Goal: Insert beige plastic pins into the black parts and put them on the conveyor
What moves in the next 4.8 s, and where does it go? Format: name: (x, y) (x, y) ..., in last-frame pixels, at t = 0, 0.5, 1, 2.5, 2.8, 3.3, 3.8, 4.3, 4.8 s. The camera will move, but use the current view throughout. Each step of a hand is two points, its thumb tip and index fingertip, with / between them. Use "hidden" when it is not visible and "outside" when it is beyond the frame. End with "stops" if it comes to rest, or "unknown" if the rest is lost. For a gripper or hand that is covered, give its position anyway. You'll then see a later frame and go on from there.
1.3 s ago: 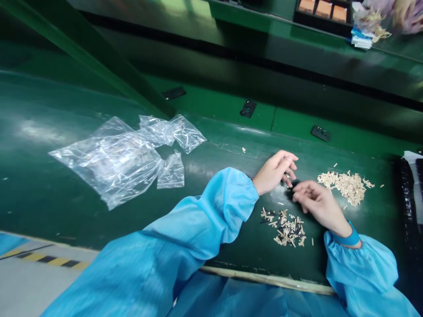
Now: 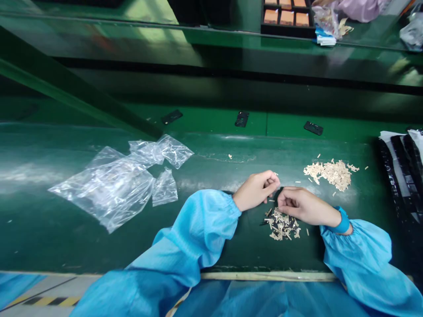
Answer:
small beige and black pin: (275, 202) (277, 197) (279, 191) (278, 186) (279, 185) (285, 181) (278, 184) stops
left hand: (279, 184)/(277, 186) (277, 179)/(275, 182) (280, 195)/(278, 189) (283, 191)/(276, 185) (279, 186)/(273, 181) (276, 182)/(275, 184) (277, 184)/(275, 186) (278, 185)/(276, 187) (277, 181)/(277, 181)
right hand: (279, 208)/(281, 211) (270, 210)/(269, 216) (278, 191)/(281, 194) (284, 192)/(278, 193) (281, 186)/(281, 189) (286, 183)/(287, 188) (280, 188)/(280, 191) (280, 188)/(282, 191) (281, 182)/(284, 186)

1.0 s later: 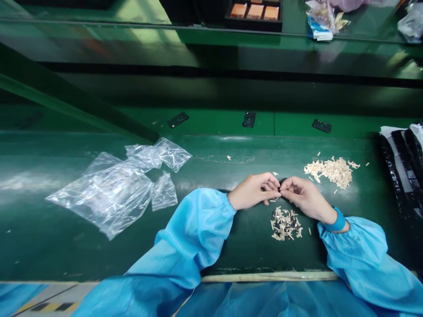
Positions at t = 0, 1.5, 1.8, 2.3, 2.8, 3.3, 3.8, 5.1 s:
small beige and black pin: (280, 191) (279, 186) (280, 184) (285, 181) (279, 184) (281, 184) stops
left hand: (280, 195)/(279, 188) (283, 191)/(277, 185) (280, 186)/(274, 181) (277, 182)/(276, 184) (277, 184)/(275, 186) (278, 185)/(276, 187) (278, 181)/(277, 180) (277, 184)/(283, 186)
right hand: (279, 191)/(282, 193) (285, 192)/(279, 193) (281, 186)/(281, 189) (286, 182)/(288, 187) (281, 187)/(281, 191) (281, 187)/(283, 190) (282, 182)/(284, 186) (282, 182)/(284, 187)

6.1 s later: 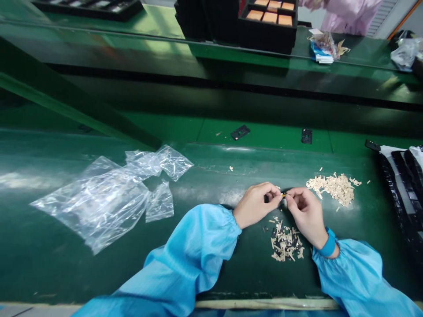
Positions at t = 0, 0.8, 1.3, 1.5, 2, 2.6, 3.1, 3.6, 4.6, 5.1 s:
black plastic plate: (240, 132) (240, 132) (240, 132) (240, 132) (240, 132) (240, 132) (274, 134) (278, 134) (278, 172) (278, 178)
small beige and black pin: (284, 194) (284, 194) (295, 190) hidden hidden hidden hidden hidden hidden hidden
left hand: (279, 196)/(279, 200) (278, 197)/(279, 201) (277, 196)/(279, 200) (276, 200)/(280, 199) (273, 217)/(278, 215) (276, 223)/(279, 216) (270, 143)/(269, 134) (270, 138)/(270, 139) (278, 173)/(273, 169) (282, 177)/(283, 177)
right hand: (288, 197)/(288, 197) (290, 197)/(287, 198) (300, 191)/(297, 195) (309, 184)/(306, 189) (283, 213)/(286, 221) (282, 227)/(285, 228) (294, 192)/(296, 198) (295, 192)/(295, 197) (294, 192)/(295, 196) (291, 198)/(294, 201)

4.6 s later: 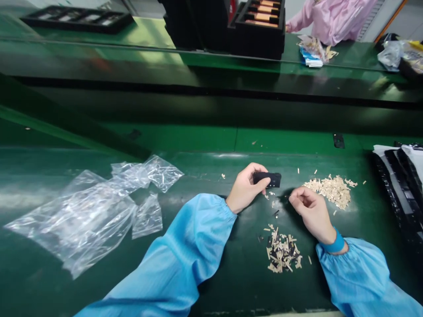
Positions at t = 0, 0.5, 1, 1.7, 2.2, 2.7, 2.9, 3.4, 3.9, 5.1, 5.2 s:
black plastic plate: (267, 180) (268, 188) (267, 191) (266, 192) (266, 192) (266, 192) (267, 192) (270, 192) (270, 194) (277, 193) (275, 190)
left hand: (271, 179)/(266, 175) (275, 183)/(277, 183) (275, 186)/(279, 186) (275, 186)/(280, 186) (277, 186)/(281, 186) (277, 186)/(281, 187) (277, 187)/(282, 186) (279, 187)/(283, 186) (279, 188)/(283, 189) (284, 190)/(278, 188) (281, 184)/(273, 185)
right hand: (289, 198)/(291, 201) (286, 204)/(289, 207) (283, 208)/(284, 211) (281, 208)/(283, 212) (281, 206)/(282, 212) (280, 206)/(283, 211) (281, 206)/(284, 210) (281, 205)/(285, 210) (278, 210)/(286, 214) (290, 194)/(290, 204) (295, 192)/(293, 197)

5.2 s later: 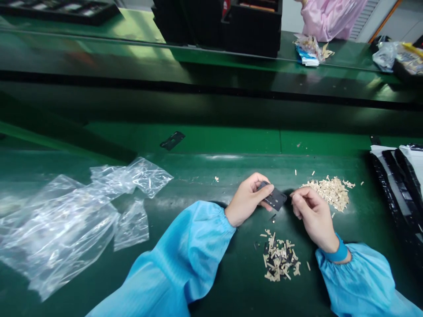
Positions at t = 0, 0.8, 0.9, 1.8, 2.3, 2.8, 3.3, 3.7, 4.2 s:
right hand: (293, 195)/(291, 200) (292, 202)/(290, 207) (291, 204)/(289, 208) (289, 206)/(286, 208) (281, 210)/(286, 188) (286, 207)/(288, 194) (283, 209)/(283, 193) (286, 208)/(287, 197) (281, 211)/(279, 191)

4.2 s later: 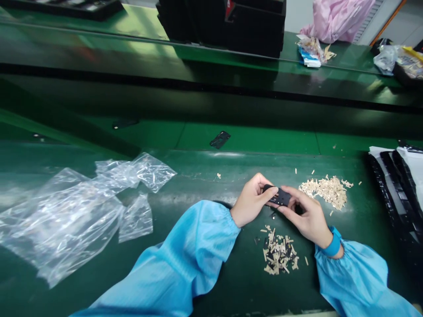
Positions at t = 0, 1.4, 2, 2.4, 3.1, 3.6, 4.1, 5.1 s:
black plastic plate: (277, 195) (322, 137) stops
left hand: (282, 188)/(269, 188) (285, 196)/(281, 209) (281, 199)/(277, 201) (280, 198)/(279, 201) (272, 192)/(276, 196) (277, 193)/(282, 196) (278, 197)/(278, 199) (275, 209)/(278, 206)
right hand: (281, 208)/(280, 189) (290, 201)/(286, 205) (282, 203)/(284, 208) (283, 201)/(284, 207) (286, 202)/(287, 205) (286, 201)/(287, 205) (289, 200)/(288, 200) (285, 199)/(284, 203)

